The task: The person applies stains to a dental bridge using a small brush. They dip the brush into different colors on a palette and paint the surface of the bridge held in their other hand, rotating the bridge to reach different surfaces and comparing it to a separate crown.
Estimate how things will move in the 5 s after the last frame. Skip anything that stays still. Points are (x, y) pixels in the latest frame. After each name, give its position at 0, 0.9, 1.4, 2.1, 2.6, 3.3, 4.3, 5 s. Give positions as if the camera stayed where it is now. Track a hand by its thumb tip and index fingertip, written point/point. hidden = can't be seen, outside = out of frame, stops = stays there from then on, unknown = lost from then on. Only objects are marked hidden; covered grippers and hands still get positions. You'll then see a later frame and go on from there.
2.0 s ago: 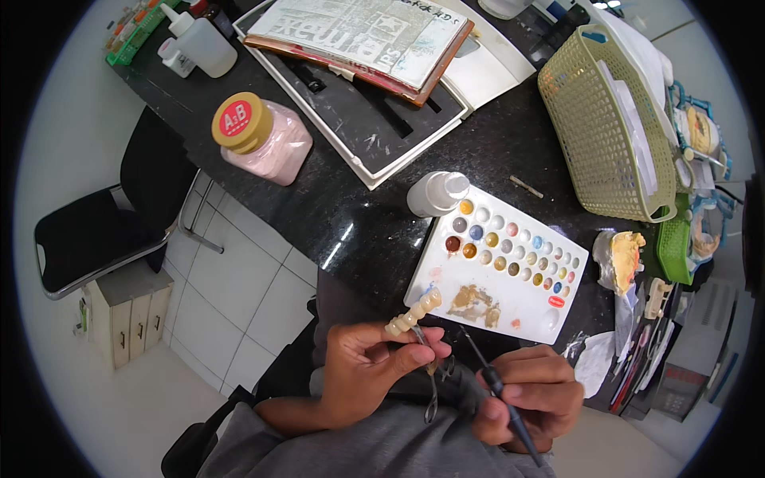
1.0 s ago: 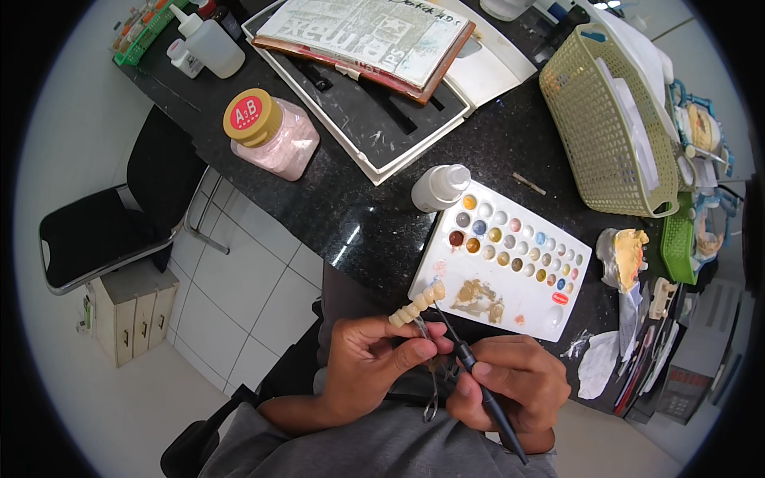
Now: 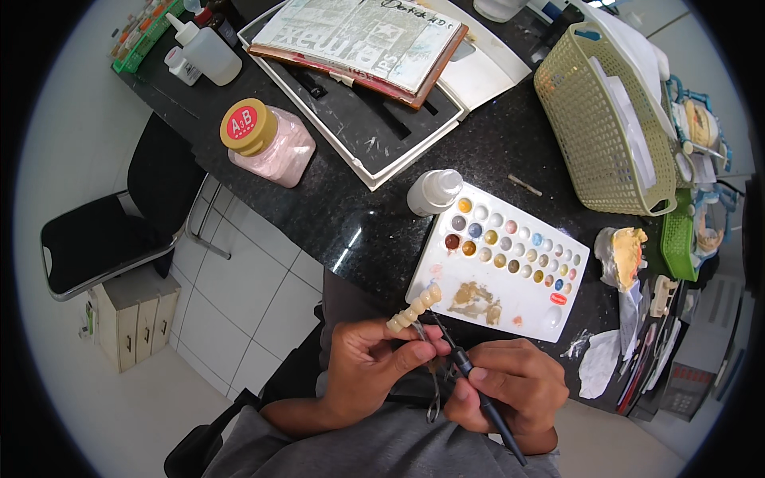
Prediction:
dental bridge clamped in metal forceps: (415, 310) (416, 313) (417, 338) (416, 341) (424, 312) stops
dark fine-tipped brush: (476, 382) (516, 392) (576, 295) (573, 291) (491, 388) (477, 384) (476, 385) (481, 382)
left hand: (425, 349)/(434, 333) (427, 352)/(432, 337) (426, 365)/(435, 345) (429, 369)/(435, 342) (430, 354)/(436, 338) stops
right hand: (448, 373)/(478, 366) (489, 385)/(514, 365) (511, 280)/(531, 262) (512, 285)/(529, 271) (460, 387)/(490, 372) (447, 375)/(473, 363) (448, 377)/(471, 367) (450, 373)/(478, 359)

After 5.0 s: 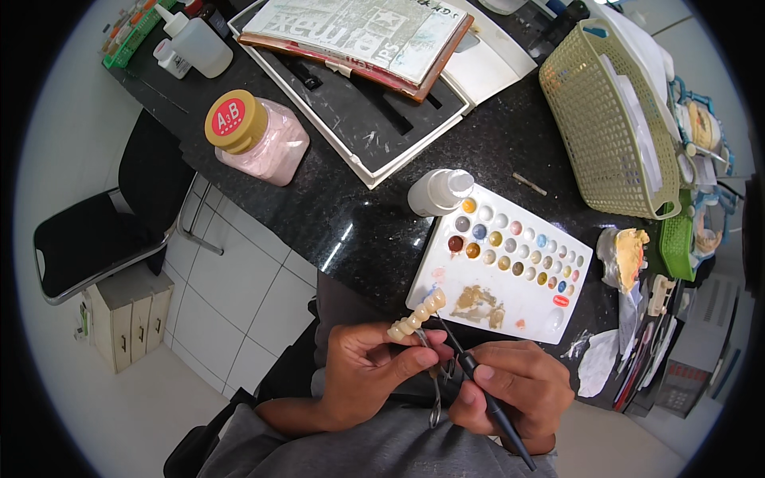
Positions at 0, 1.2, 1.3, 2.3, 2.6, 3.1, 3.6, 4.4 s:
right hand: (451, 378)/(480, 365) (449, 386)/(475, 375) (447, 385)/(473, 374) (447, 391)/(467, 381) (467, 379)/(489, 369) (460, 379)/(488, 368) (456, 383)/(479, 373) (460, 381)/(485, 368)

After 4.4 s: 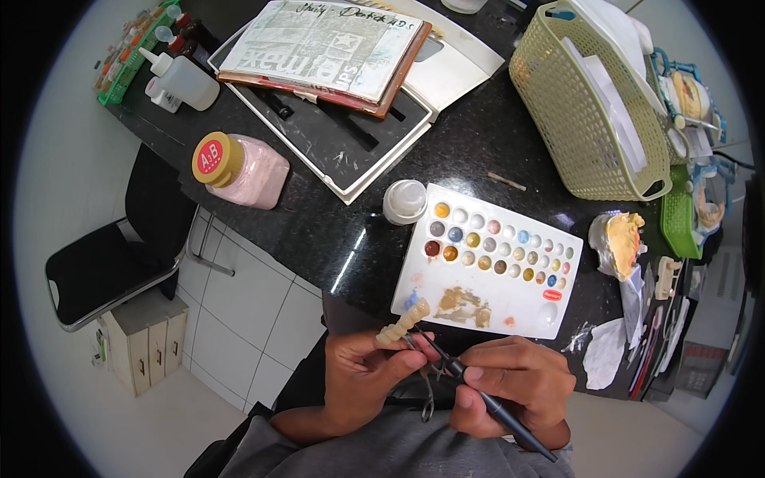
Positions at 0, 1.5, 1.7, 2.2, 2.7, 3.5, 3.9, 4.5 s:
dental bridge clamped in metal forceps: (404, 324) (414, 342) (416, 340) (419, 324) (419, 323) (419, 323) (420, 323) (372, 321)
dark fine-tipped brush: (483, 393) (501, 397) (501, 398) (486, 404) (478, 398) (478, 403) stops
left hand: (419, 357)/(422, 344) (424, 358)/(423, 338) (425, 357)/(425, 337) (429, 353)/(430, 334) (427, 353)/(428, 333) (429, 352)/(428, 341) (429, 355)/(429, 338) (401, 348)/(391, 334)
right hand: (451, 381)/(472, 368) (465, 385)/(491, 375) (469, 387)/(494, 376) (455, 391)/(478, 382) (449, 381)/(471, 373) (448, 388)/(467, 382) (451, 391)/(466, 386) (483, 435)/(486, 431)

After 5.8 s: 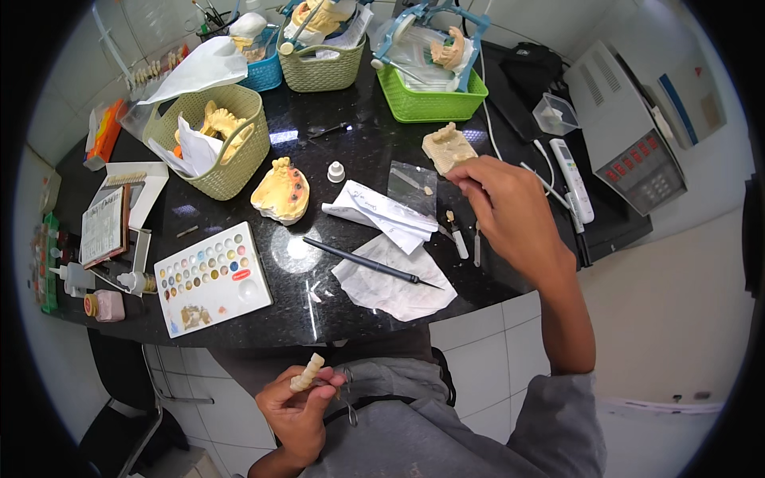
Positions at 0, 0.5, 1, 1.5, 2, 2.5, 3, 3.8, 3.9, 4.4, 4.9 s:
dental bridge clamped in metal forceps: (307, 373) (327, 374) (389, 355) (380, 352) (374, 351) (373, 355) (374, 358) (373, 354) stops
shade sample tooth on a stick: (477, 245) (477, 245) (441, 307) (412, 352) (398, 354) (396, 356) (398, 358) (399, 359) (399, 359) (392, 360) (388, 361)
left hand: (331, 384)/(326, 373) (348, 383)/(342, 370) (391, 381)/(396, 369) (385, 373)/(391, 367) (379, 371)/(384, 362) stops
right hand: (471, 182)/(465, 176) (495, 252)/(500, 249) (513, 269)/(519, 266) (418, 360)/(419, 352) (407, 366)/(412, 353) (405, 369)/(411, 352) (406, 372)/(413, 352) (406, 371)/(414, 352) (406, 371)/(414, 352) (403, 373)/(409, 352) (399, 373)/(404, 354)

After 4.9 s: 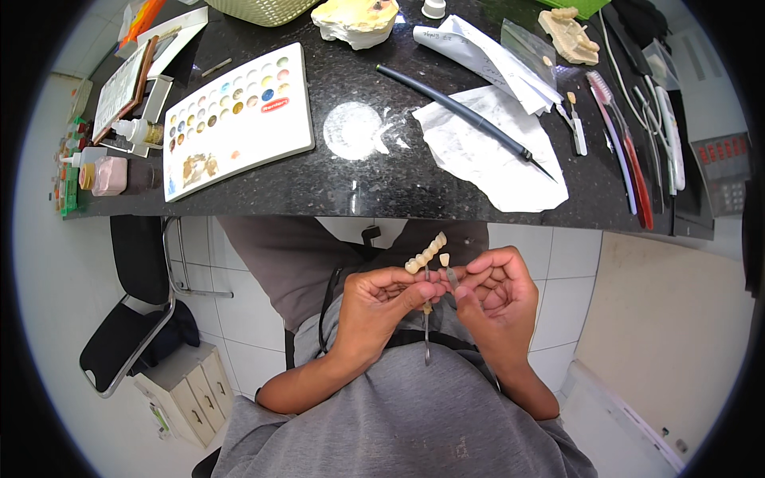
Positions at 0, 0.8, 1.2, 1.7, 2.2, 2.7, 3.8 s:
dental bridge clamped in metal forceps: (427, 255) (428, 258) (406, 272) (381, 253) (337, 285) (274, 238) (218, 253)
dark fine-tipped brush: (466, 116) (466, 116) (466, 116) (466, 116) (478, 107) (488, 22) (192, 57)
shade sample tooth on a stick: (448, 270) (452, 285) (557, 248) (599, 144) hidden hidden hidden
left hand: (430, 287)/(434, 278) (428, 290)/(436, 281) (407, 299)/(431, 298) (381, 286)/(398, 276) (330, 290)/(319, 267) (271, 251)/(246, 235) (224, 255)/(206, 233)
right hand: (457, 291)/(471, 265) (464, 301)/(476, 282) (566, 268)/(574, 259) (629, 157)/(633, 138) (535, 149)/(517, 105) (468, 43)/(469, 36) (195, 102)/(197, 103)

